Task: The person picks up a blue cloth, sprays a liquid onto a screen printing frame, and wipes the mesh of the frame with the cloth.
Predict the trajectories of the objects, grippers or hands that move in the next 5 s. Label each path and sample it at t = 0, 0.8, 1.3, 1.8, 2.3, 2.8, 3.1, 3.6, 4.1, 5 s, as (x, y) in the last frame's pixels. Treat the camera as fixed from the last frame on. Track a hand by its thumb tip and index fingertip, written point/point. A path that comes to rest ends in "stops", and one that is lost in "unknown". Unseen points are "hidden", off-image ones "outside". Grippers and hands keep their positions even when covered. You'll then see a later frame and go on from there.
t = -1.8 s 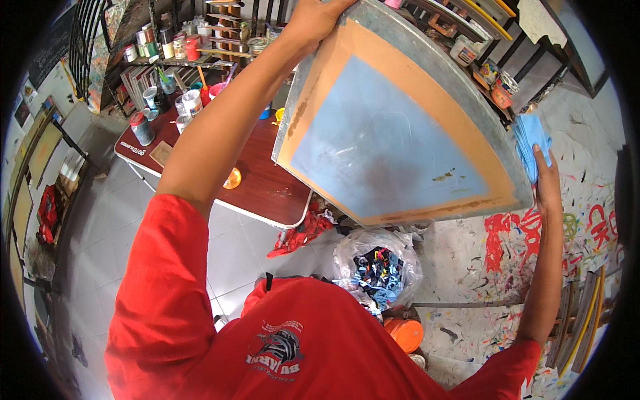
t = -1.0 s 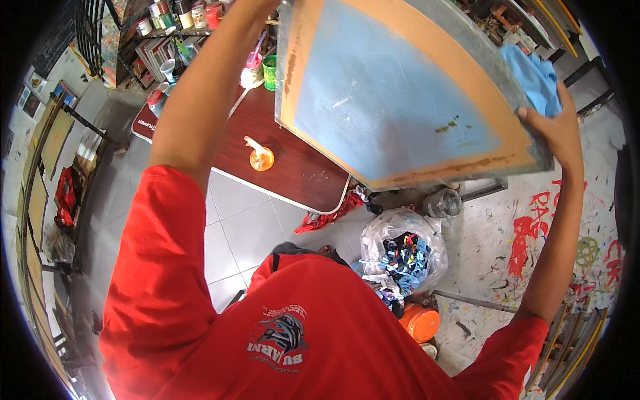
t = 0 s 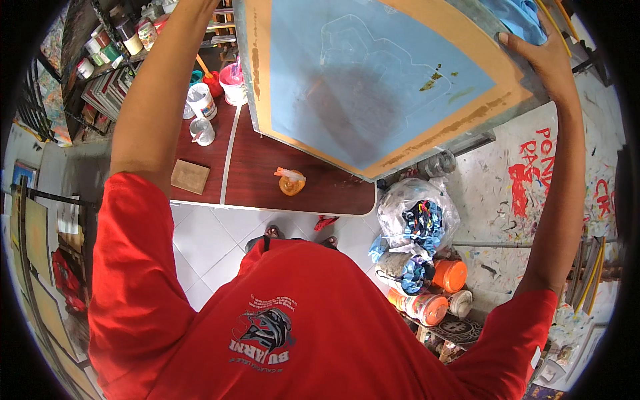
screen printing frame with blue mesh: (370, 75) (372, 69) (366, 62) (376, 68) (384, 71) (386, 70) (384, 69) (381, 69) (382, 73) (375, 69)
light blue cloth: (518, 18) (499, 4) outside outside outside outside outside outside outside outside
orange spray bottle: (291, 181) (291, 181) (294, 177) (328, 182) (343, 145) (357, 142) (371, 159) (404, 184) (388, 192) (319, 181)
left hand: outside (291, 205)/(268, 181) (298, 179)/(276, 163) (317, 147)/(303, 123) (337, 89)/(321, 65) (354, 83)/(331, 58) (378, 100)/(359, 75) (412, 132)/(398, 104) (385, 142)/(370, 123) (321, 137)/(312, 124)
right hand: (506, 39)/(516, 0) (494, 25)/outside (490, 20)/outside (486, 18)/outside (483, 17)/outside (482, 17)/outside (479, 17)/outside (475, 12)/outside (473, 8)/outside (486, 15)/outside

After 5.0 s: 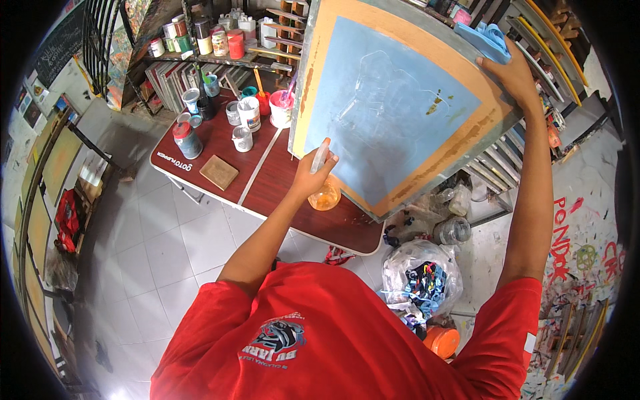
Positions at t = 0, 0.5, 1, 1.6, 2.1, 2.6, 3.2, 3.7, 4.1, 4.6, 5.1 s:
screen printing frame with blue mesh: (388, 105) (388, 108) (391, 111) (388, 102) (379, 101) (381, 104) (377, 108) (374, 103) (367, 94) (381, 102) (381, 99)
light blue cloth: (485, 41) (488, 43) (493, 57) (486, 44) (495, 54) (492, 54) (481, 46) (497, 157) (452, 147) (370, 71) (394, 96)
orange spray bottle: (323, 188) (337, 196) (348, 212) (268, 182) stops
left hand: (335, 157)/(332, 147) (361, 176)/(355, 174) (364, 192)/(358, 185) (269, 171)/(261, 163) (278, 187)/(267, 172) (255, 188)/(242, 169) (374, 6)/outside (388, 14)/(369, 11) (387, 13)/(371, 6) (386, 14)/(375, 6) (387, 11)/(378, 3)
right hand: (480, 58)/(487, 35) (483, 61)/(493, 38) (487, 61)/(493, 36) (482, 63)/(494, 35) (489, 72)/(505, 46) (486, 70)/(502, 43) (479, 69)/(490, 40) (478, 160)/(498, 165) (445, 137)/(468, 152) (363, 82)/(377, 66) (387, 103)/(411, 94)

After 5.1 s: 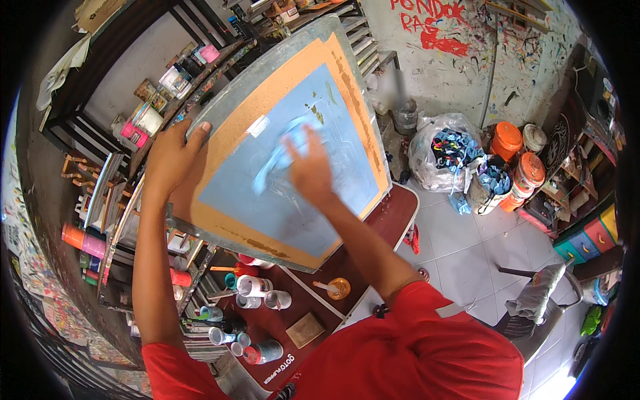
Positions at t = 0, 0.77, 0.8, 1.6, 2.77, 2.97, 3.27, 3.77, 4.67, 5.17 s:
light blue cloth: (287, 145) (292, 157) (307, 153) (299, 163) (272, 171) (332, 182) (275, 183) (277, 183) (314, 101) (333, 139)
left hand: (206, 125)/(191, 130) (197, 126)/(186, 129) (199, 124)/(188, 127) (196, 122)/(187, 131) (195, 115)/(190, 121) (197, 111)/(194, 117) (192, 114)/(188, 120) (190, 112)/(187, 123) (191, 118)/(186, 128) (190, 119)/(186, 130)
right hand: (291, 154)/(290, 129) (286, 166)/(286, 143) (297, 157)/(301, 136) (286, 175)/(294, 151) (269, 193)/(266, 170) (320, 185)/(333, 167) (276, 200)/(283, 175) (265, 206)/(268, 181) (305, 121)/(322, 104) (317, 145)/(336, 132)

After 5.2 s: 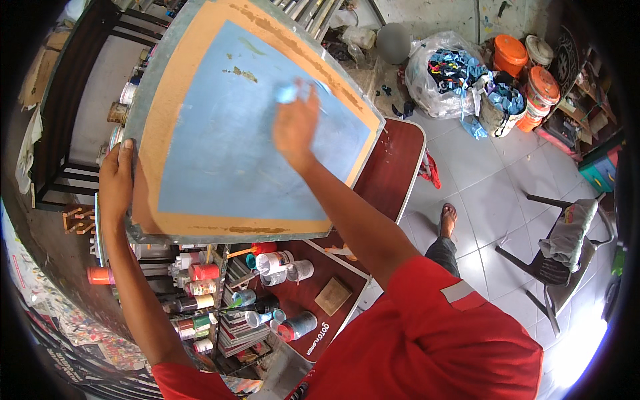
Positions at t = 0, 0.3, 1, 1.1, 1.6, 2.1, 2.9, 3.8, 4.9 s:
screen printing frame with blue mesh: (255, 133) (254, 135) (251, 123) (247, 126) (237, 133) (241, 129) (246, 127) (240, 133) (249, 142)
light blue cloth: (295, 93) (255, 95) (187, 150) (206, 150) (205, 132) (247, 50) (322, 98) (249, 170) (315, 131)
right hand: (278, 106)/(295, 84) (267, 103)/(276, 78) (193, 167)/(184, 148) (216, 147)/(207, 130) (218, 130)/(207, 120) (248, 75)/(233, 51) (314, 104)/(320, 81) (254, 164)/(242, 150) (314, 144)/(315, 123)

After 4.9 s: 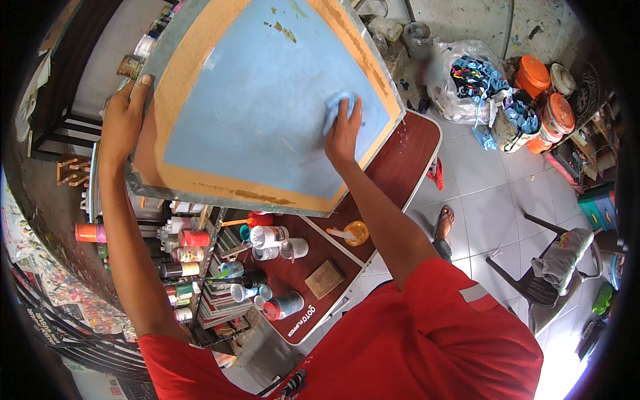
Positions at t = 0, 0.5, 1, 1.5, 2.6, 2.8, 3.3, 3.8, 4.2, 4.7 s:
screen printing frame with blue mesh: (272, 105) (275, 96) (279, 95) (278, 95) (271, 98) (271, 99) (269, 97) (268, 93) (261, 100) (268, 96)
light blue cloth: (338, 108) (337, 111) (340, 69) (356, 81) (348, 119) (285, 80) (320, 90) (268, 22) (268, 122) (304, 153)
left hand: (144, 77)/(146, 88) (141, 86)/(145, 96) (139, 84)/(141, 98) (138, 85)/(143, 96) (142, 80)/(144, 91) (143, 79)/(145, 96) (147, 80)/(149, 87) (150, 81)/(145, 94) (150, 82)/(143, 101) (146, 81)/(145, 95)
right hand: (334, 120)/(339, 100) (331, 123)/(338, 102) (332, 80)/(343, 58) (341, 85)/(358, 72) (332, 127)/(347, 106) (271, 104)/(285, 72) (311, 107)/(324, 80) (259, 46)/(253, 16) (277, 123)/(257, 110) (312, 154)/(311, 138)

